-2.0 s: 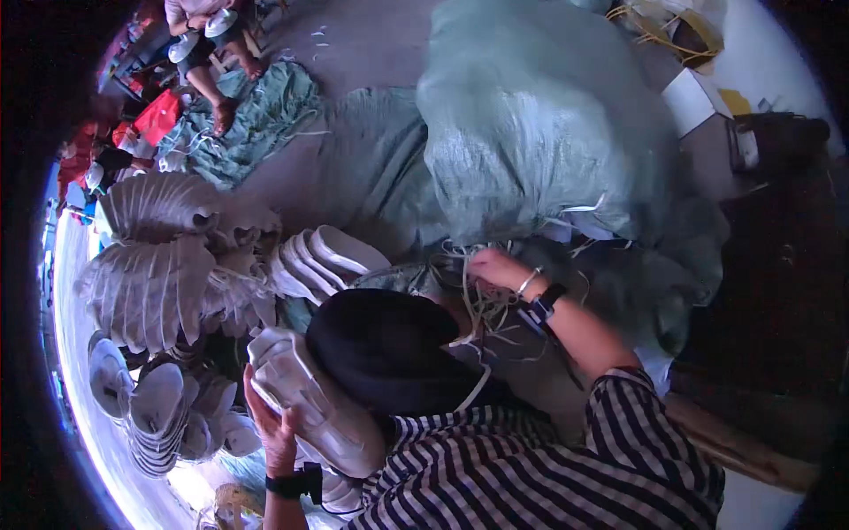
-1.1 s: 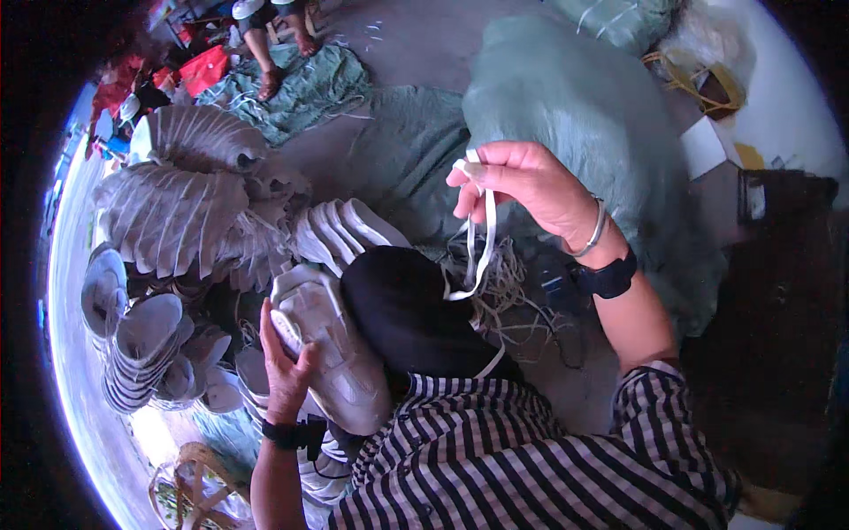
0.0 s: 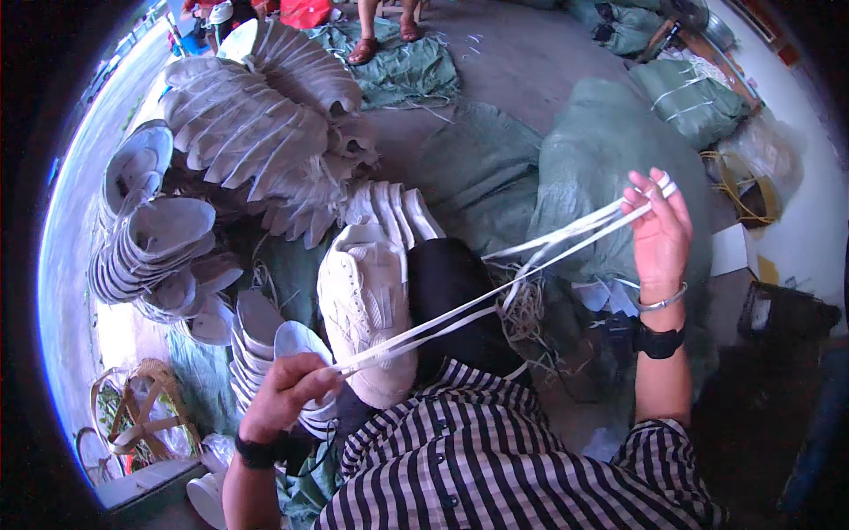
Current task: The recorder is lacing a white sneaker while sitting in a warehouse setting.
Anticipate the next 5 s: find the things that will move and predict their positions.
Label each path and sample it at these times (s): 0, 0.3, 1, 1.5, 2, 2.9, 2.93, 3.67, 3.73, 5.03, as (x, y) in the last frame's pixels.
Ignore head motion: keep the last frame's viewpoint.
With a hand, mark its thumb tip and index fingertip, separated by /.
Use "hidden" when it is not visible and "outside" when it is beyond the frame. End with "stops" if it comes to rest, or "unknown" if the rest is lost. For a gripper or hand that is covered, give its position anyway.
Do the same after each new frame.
white shoelace: (511, 281) (502, 291) (379, 361) (438, 336) (389, 344) (437, 301) (436, 301) (412, 288) (415, 312) (464, 312)
left hand: (330, 371)/(336, 388) (262, 368)/(268, 379) (380, 379)/(378, 383) (371, 378)/(370, 379) (394, 334)/(391, 333) (376, 319)/(367, 265) (376, 319)/(368, 265) (378, 338)/(338, 276) (376, 338)/(336, 277) (363, 341)/(370, 317)
right hand: (659, 188)/(652, 170) (664, 205)/(657, 189) (392, 379)/(386, 371) (496, 295)/(491, 285) (396, 337)/(399, 348) (385, 252)/(393, 261) (384, 253)/(392, 263) (372, 267)/(365, 274) (382, 285)/(376, 289) (391, 318)/(382, 309)

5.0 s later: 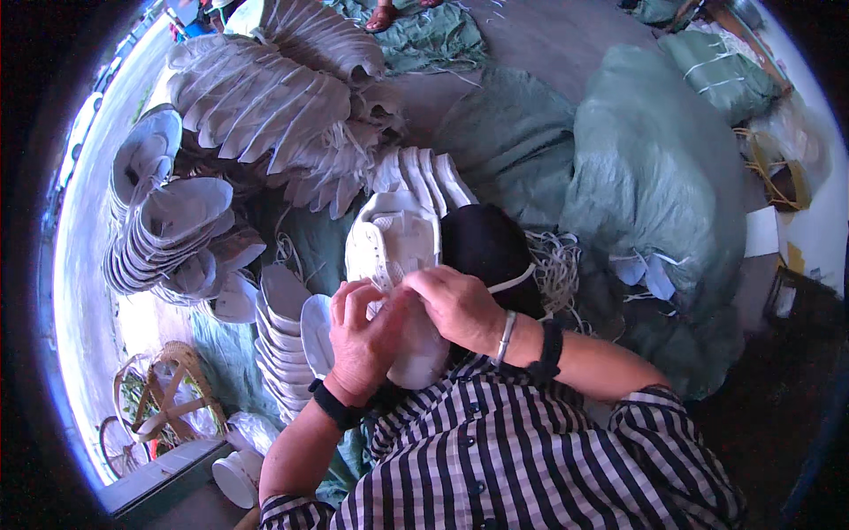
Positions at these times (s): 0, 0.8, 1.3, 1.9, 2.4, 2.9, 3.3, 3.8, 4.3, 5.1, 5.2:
white sneaker: (398, 276) (402, 291) (402, 291) (402, 291) (402, 291) (402, 291) (398, 285) (397, 291) (389, 278) (378, 258) (372, 253)
white shoelace: (501, 285) (464, 288) (462, 292) (401, 301) (411, 320) (432, 297) (435, 307) (433, 319) (420, 297) (405, 273) (405, 280)
left hand: (396, 318)/(403, 292) (375, 310)/(373, 309) (397, 317)/(402, 331) (158, 389)/(158, 377) (168, 516)/(171, 521) (209, 342)/(216, 326) (420, 288)/(418, 280) (429, 294)/(419, 303) (418, 311)/(418, 296) (392, 293)/(394, 285) (389, 292)/(386, 288)
right hand: (426, 293)/(416, 284) (648, 395)/(586, 431) (474, 314)/(455, 330) (675, 249)/(664, 240) (668, 223)/(658, 210) (578, 249)/(569, 226) (453, 312)/(453, 311) (450, 305)/(449, 309) (435, 297)/(431, 287) (428, 299)/(425, 287) (426, 301)/(423, 290)

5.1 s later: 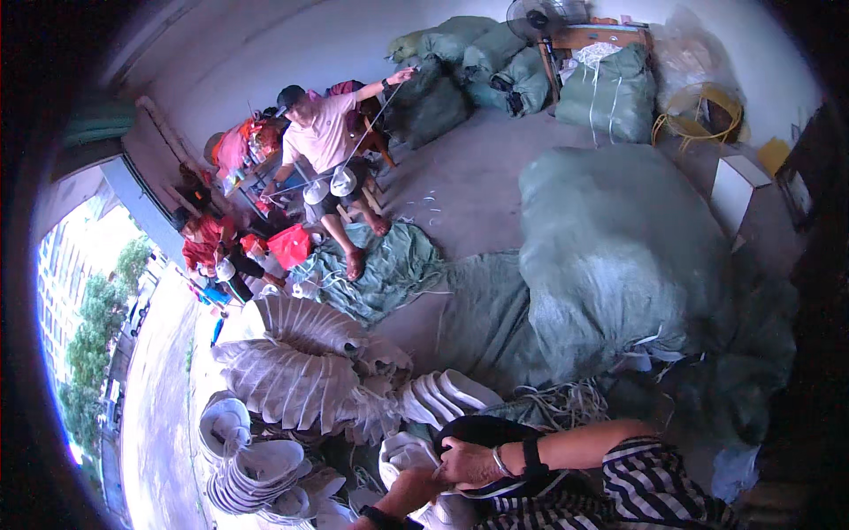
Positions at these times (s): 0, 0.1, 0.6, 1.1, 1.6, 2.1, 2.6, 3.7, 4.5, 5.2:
white sneaker: (414, 470) (409, 468) (415, 469) (427, 482) (432, 480) (424, 485) (420, 488) (418, 484) (415, 475) (413, 494)
white shoelace: (439, 473) (441, 477) (449, 493) (426, 476) (506, 446) (470, 471) (457, 492) (491, 462) (498, 448) (432, 495)
left hand: (434, 489)/(434, 483) (435, 488)/(432, 486) (449, 492)/(441, 486) (420, 472)/(423, 476) (429, 492)/(427, 490) (432, 509)/(429, 507) (437, 505)/(441, 511) (431, 509)/(433, 505) (428, 503)/(423, 496) (404, 478)/(403, 472)
right hand: (456, 485)/(451, 479) (455, 487)/(448, 482) (455, 489)/(447, 485) (431, 478)/(436, 474) (649, 240)/(643, 243) (496, 498)/(505, 496) (417, 466)/(426, 479) (430, 498)/(444, 507) (434, 494)/(431, 490) (393, 461)/(395, 454)

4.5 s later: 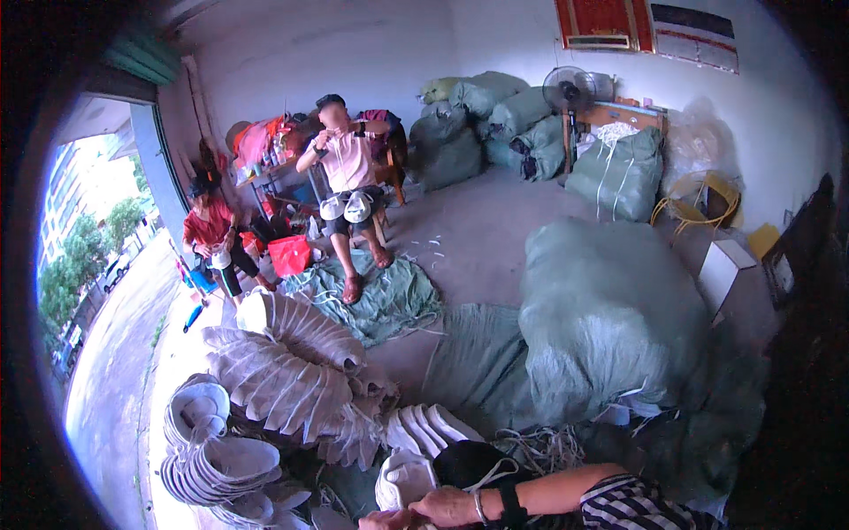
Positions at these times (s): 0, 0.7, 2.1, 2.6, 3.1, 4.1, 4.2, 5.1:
white sneaker: (409, 493) (417, 507) (410, 508) (396, 511) (396, 511) (410, 503) stops
white shoelace: (488, 477) (426, 514) (455, 419) (490, 363) (477, 444) (452, 499) (452, 499) (418, 480)
left hand: (416, 524)/(409, 517) (399, 494)/(397, 489) (434, 529)/(407, 497) (431, 479)/(425, 458) (443, 489)/(453, 491) (431, 524)/(427, 516) (431, 523)/(427, 516) outside
right hand: (422, 515)/(416, 512) (396, 474)/(397, 468) (459, 275)/(458, 279) (611, 53)/(611, 50) (475, 370)/(459, 358) (462, 504)/(475, 511) (468, 503)/(478, 510) (386, 446)/(405, 455)

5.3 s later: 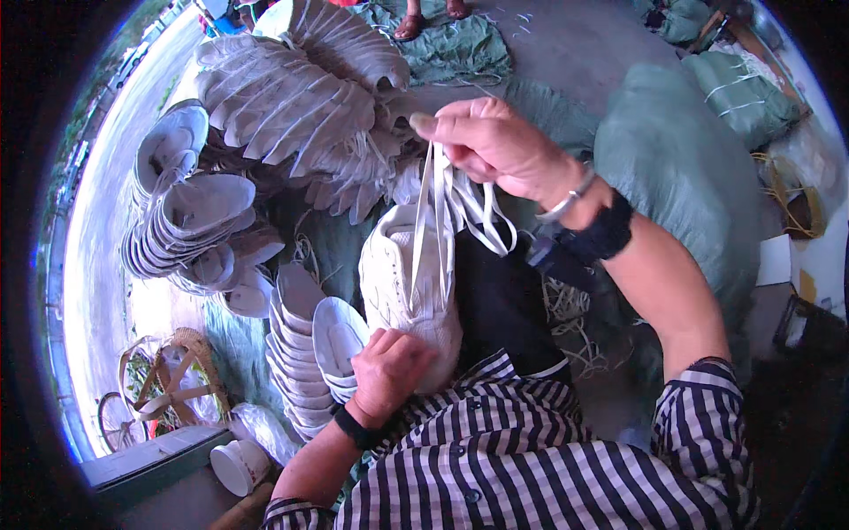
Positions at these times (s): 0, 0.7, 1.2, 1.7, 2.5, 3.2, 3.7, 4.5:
white shoelace: (438, 219) (424, 277) (411, 308) (405, 315) (426, 306) (428, 309) (429, 311) (420, 311)
left hand: (426, 352)/(419, 350) (426, 301)/(417, 287) (190, 309)/(196, 314) (187, 338)/(192, 336) (379, 314)/(379, 316) (386, 310)/(390, 321) (397, 305)/(387, 313) (387, 306)/(381, 300)
right hand: (424, 120)/(449, 145) (464, 350)/(481, 335) (607, 270)/(604, 281) (579, 273)/(572, 274) (495, 278)/(473, 260) (499, 285)/(504, 282) (468, 309)/(472, 308) (453, 306)/(454, 302)

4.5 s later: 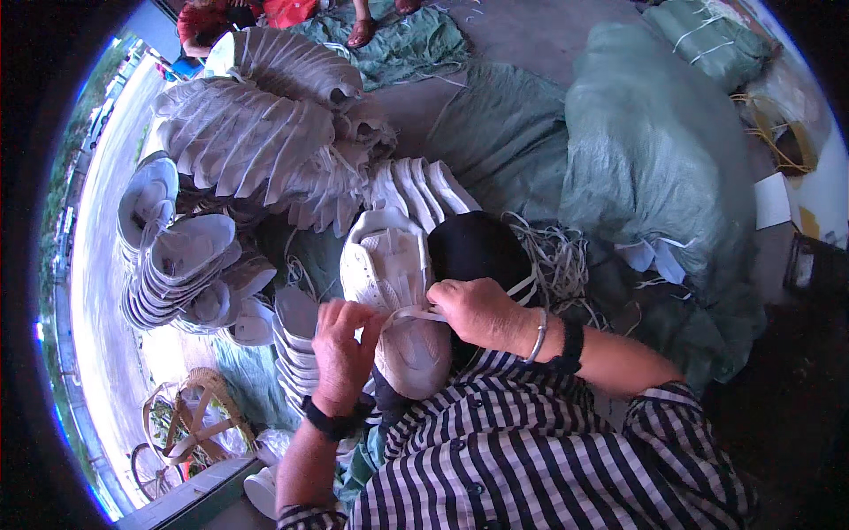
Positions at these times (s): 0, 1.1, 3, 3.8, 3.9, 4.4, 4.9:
white sneaker: (395, 299) (383, 271) (417, 298) (407, 298) (404, 300) (394, 303) (394, 303)
white shoelace: (414, 314) (399, 303) (431, 302) (433, 297) (433, 299) (423, 306) (405, 300)
left hand: (375, 316)/(368, 312) (404, 278)/(409, 270) (240, 328)/(235, 314) (382, 312)/(379, 304) (387, 302)/(383, 291) (380, 336)/(370, 330) (233, 279)/(238, 271)
right hand: (440, 306)/(441, 301) (430, 302)/(432, 290) (642, 174)/(632, 170) (450, 265)/(453, 276) (451, 273)/(450, 277) (483, 279)/(474, 286) (447, 311)/(437, 305)

